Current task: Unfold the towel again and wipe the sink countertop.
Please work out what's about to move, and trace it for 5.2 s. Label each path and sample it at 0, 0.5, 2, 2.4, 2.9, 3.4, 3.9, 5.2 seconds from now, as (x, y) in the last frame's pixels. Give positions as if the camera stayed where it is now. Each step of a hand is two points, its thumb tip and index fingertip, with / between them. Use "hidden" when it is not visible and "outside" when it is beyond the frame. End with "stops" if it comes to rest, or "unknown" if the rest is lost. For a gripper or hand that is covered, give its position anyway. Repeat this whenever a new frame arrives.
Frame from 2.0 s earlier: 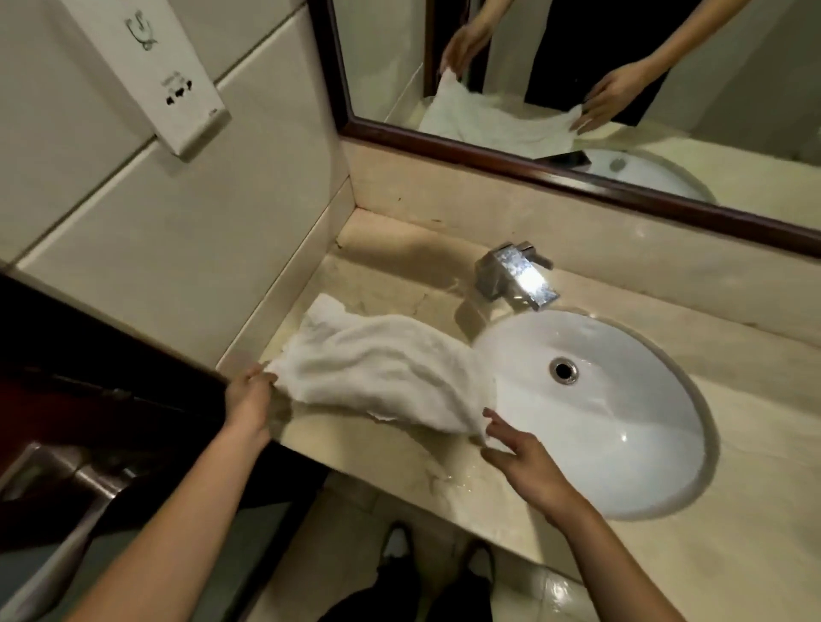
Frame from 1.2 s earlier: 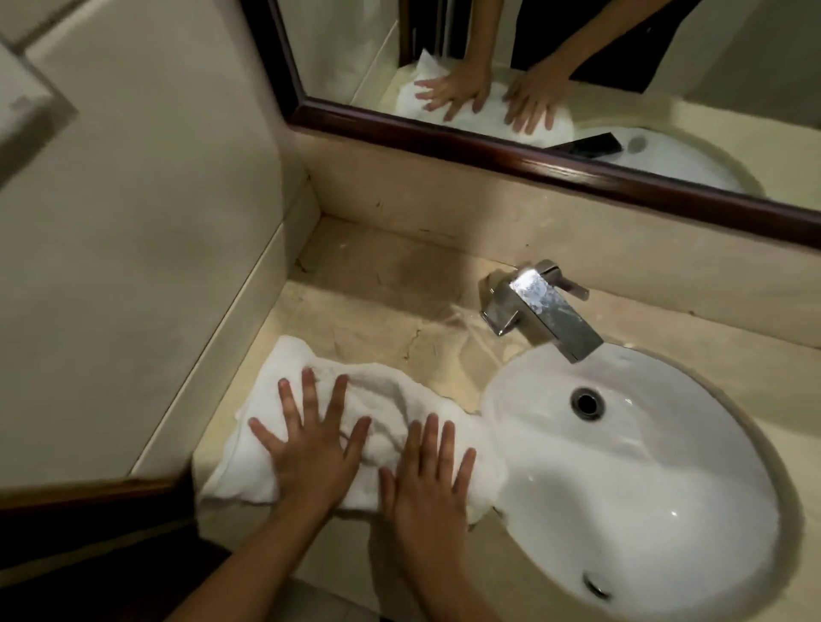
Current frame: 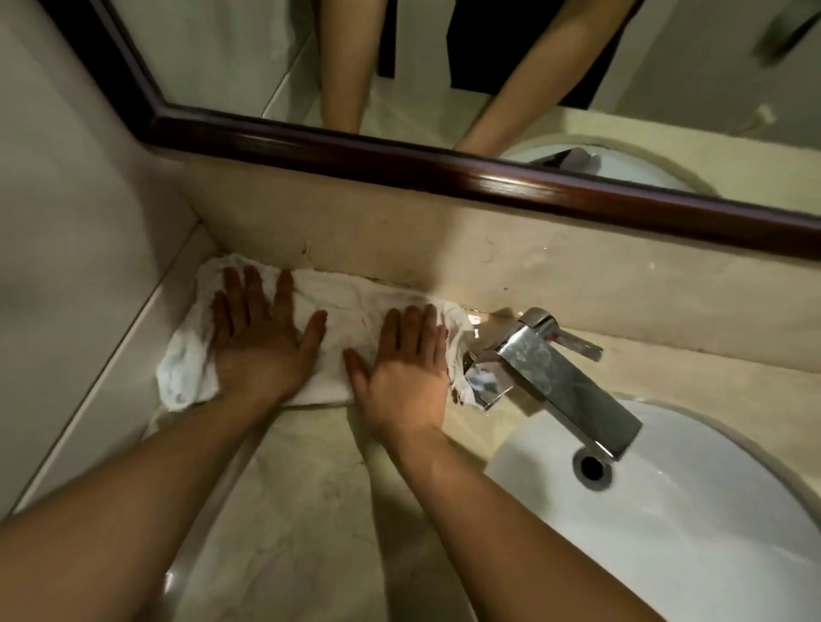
white towel: (327, 340) (328, 341) (325, 340) (309, 359) (302, 452) outside outside outside
left hand: (318, 313)/(280, 271) (362, 372)/(354, 314) (285, 350)/(269, 301) (279, 370)/(278, 315) (267, 459)/(254, 386) outside/(220, 590) outside (423, 528)/(413, 445)
right hand: (353, 352)/(399, 320) (382, 439)/(394, 383) (372, 338)/(385, 327) (358, 372)/(369, 325) (336, 478)/(358, 410) outside outside outside

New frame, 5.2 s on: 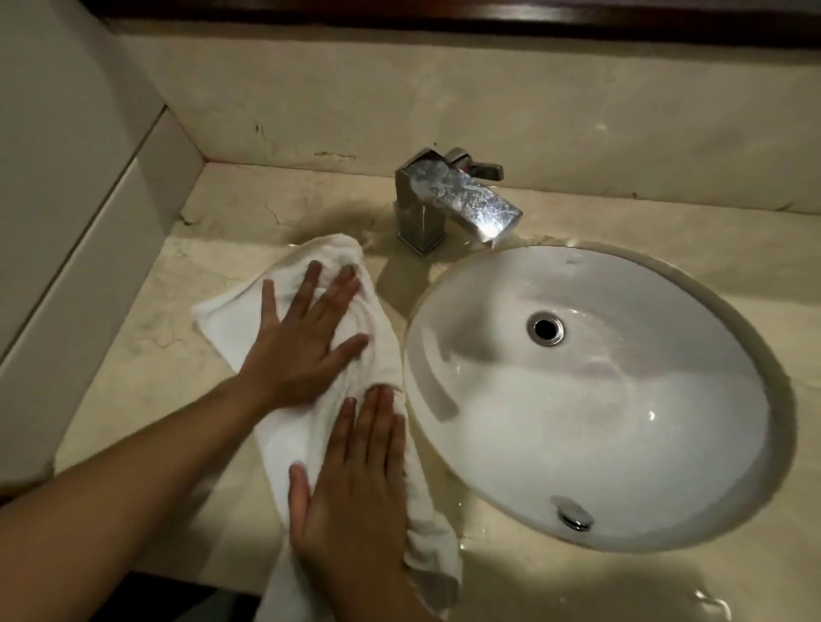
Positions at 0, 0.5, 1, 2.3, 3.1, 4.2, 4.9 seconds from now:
white towel: (336, 417) (347, 421) (350, 403) (664, 618) outside outside outside
left hand: (360, 335)/(354, 276) (402, 356)/(421, 309) (398, 327)/(413, 276) (626, 601)/(573, 514) outside outside outside/(809, 432)

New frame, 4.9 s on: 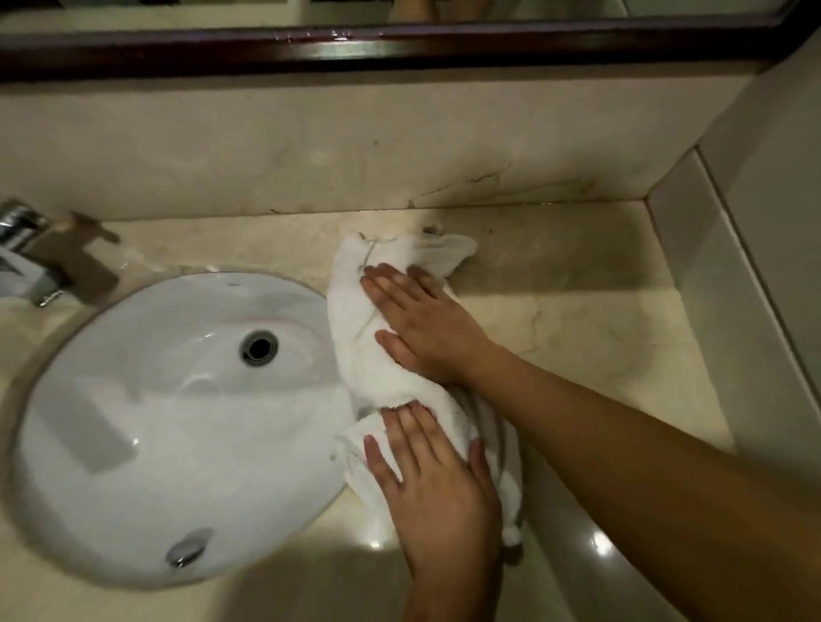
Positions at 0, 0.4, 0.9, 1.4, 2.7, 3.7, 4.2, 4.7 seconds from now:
white towel: (417, 385) (517, 389) (469, 355) (448, 353) (467, 280) (325, 236) (251, 213) (211, 225)
left hand: (473, 444)/(416, 420) (515, 470)/(470, 396) (481, 422)/(436, 363) (518, 424)/(446, 380) (433, 265)/(413, 221) (255, 281)/(255, 227) (143, 222)/(139, 195) unknown
right hand: (382, 332)/(375, 282) (555, 335)/(575, 301) (459, 282)/(463, 247) (439, 284)/(442, 249) (479, 291)/(511, 266) (323, 253)/(345, 235) (256, 213)/(288, 214) (196, 227)/(197, 210)

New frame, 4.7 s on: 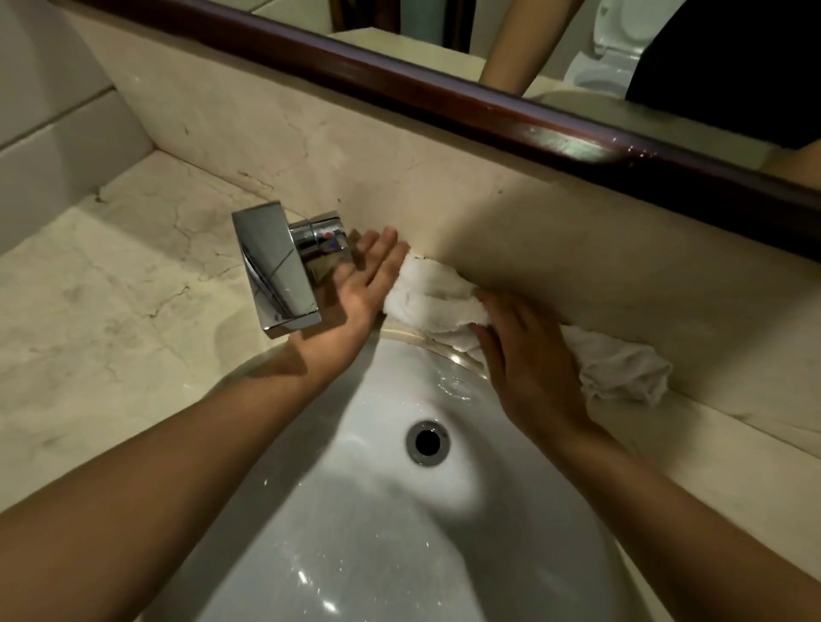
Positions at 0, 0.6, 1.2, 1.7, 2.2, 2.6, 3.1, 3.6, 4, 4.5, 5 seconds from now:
white towel: (494, 323) (469, 327) (469, 318) (431, 331) (362, 306) (374, 329) (391, 317) (528, 346) (688, 438) outside outside
right hand: (483, 321)/(484, 296) (462, 320)/(456, 314) (463, 316)/(464, 303) (428, 318)/(426, 309) (352, 294)/(356, 290) (371, 311)/(378, 314) (387, 294)/(393, 298) (529, 362)/(529, 339) (715, 488)/(705, 435) outside outside

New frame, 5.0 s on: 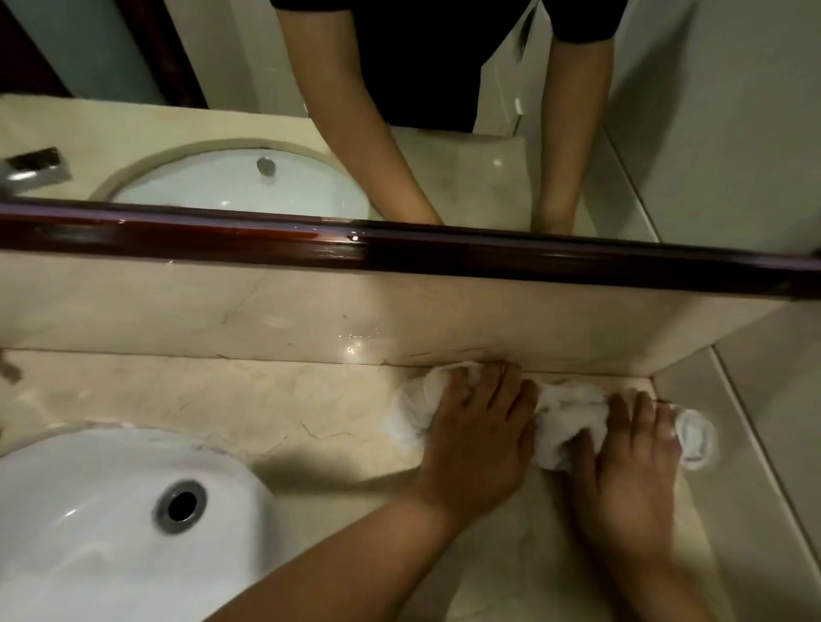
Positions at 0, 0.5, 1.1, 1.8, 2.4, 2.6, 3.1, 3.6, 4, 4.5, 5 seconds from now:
white towel: (554, 421) (557, 465) (553, 452) outside outside outside outside outside outside outside outside
left hand: (528, 423)/(522, 387) (537, 484)/(528, 449) (529, 455)/(526, 424) outside (418, 552)/(397, 546) (451, 601)/(408, 519) outside/(530, 580) outside outside outside outside
right hand: (590, 435)/(624, 406) (600, 492)/(616, 441) (598, 452)/(613, 421) outside outside outside outside outside outside outside outside

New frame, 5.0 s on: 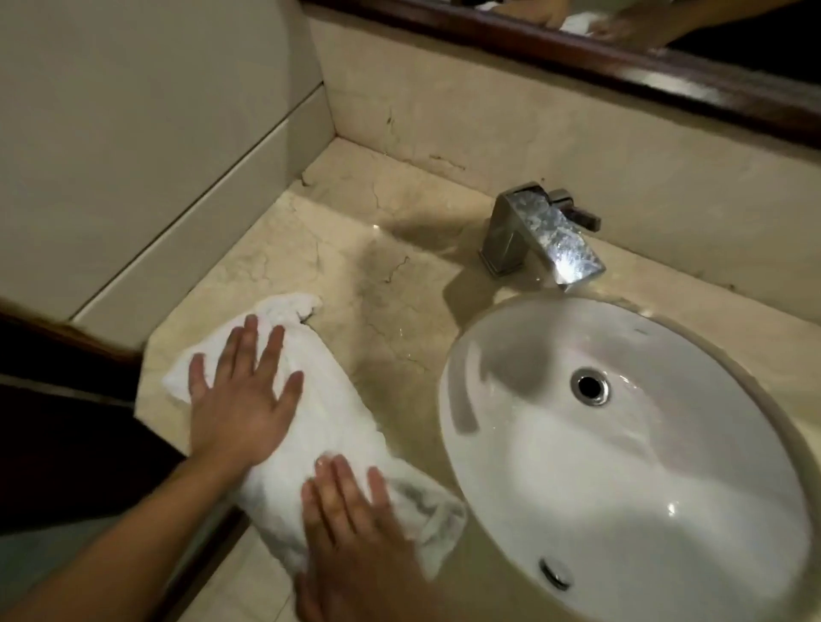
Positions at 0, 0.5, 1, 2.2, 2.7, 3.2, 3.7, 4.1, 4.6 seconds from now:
white towel: (314, 430) (258, 322) (364, 371) (386, 377) (421, 372) (403, 373) (388, 386) (397, 404) (637, 373)
left hand: (293, 374)/(275, 330) (298, 260)/(310, 224) (435, 324)/(462, 290) (463, 326)/(485, 297) (498, 321)/(512, 289) (476, 326)/(503, 291) (397, 331)/(408, 271) (360, 371)/(390, 306) (607, 373)/(557, 330)
right hand: (311, 580)/(313, 508) (208, 389)/(249, 334) (316, 422)/(359, 389) (329, 409)/(371, 394) unknown

